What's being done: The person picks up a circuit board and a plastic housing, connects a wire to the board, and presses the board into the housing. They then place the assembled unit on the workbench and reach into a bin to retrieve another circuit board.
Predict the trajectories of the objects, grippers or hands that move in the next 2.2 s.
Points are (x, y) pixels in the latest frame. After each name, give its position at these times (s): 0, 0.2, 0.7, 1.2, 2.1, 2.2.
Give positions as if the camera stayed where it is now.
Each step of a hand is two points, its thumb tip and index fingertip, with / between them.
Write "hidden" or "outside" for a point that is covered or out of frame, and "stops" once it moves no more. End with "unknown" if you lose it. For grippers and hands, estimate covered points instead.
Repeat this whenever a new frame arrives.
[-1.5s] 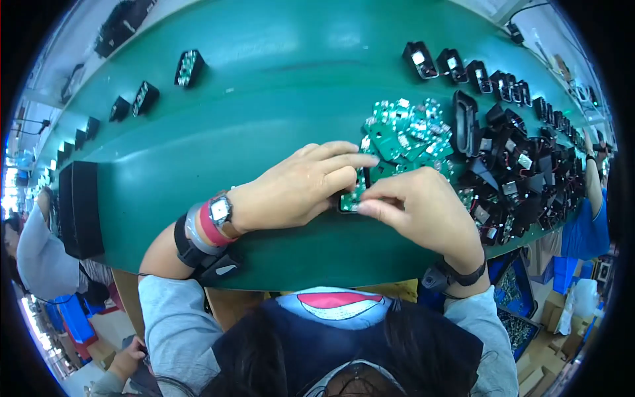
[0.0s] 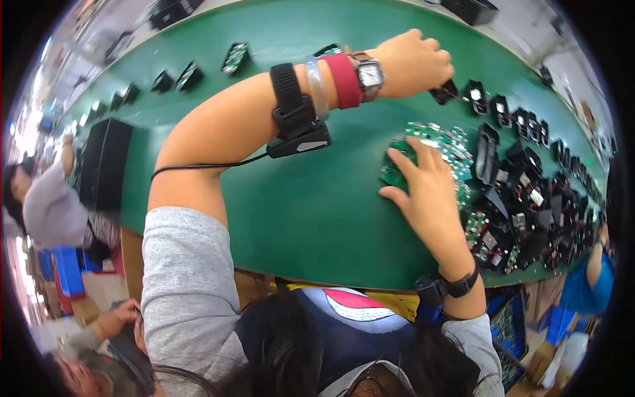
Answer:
black plastic housing with silver part and wire: (443, 91) (413, 119) (375, 192) (367, 192) stops
green circuit board: hidden hidden (424, 146) (351, 156) (366, 150) (367, 149)
left hand: (420, 74)/(434, 70) (374, 105)/(391, 93) (376, 222)/(367, 152) (357, 163)/(367, 137) (361, 143)/(366, 146) (361, 143)/(366, 147)
right hand: (392, 188)/(399, 154) (405, 181)/(408, 159) (436, 139)/(431, 145) (399, 166)/(396, 163) (375, 189)/(372, 177) (375, 189)/(371, 177)

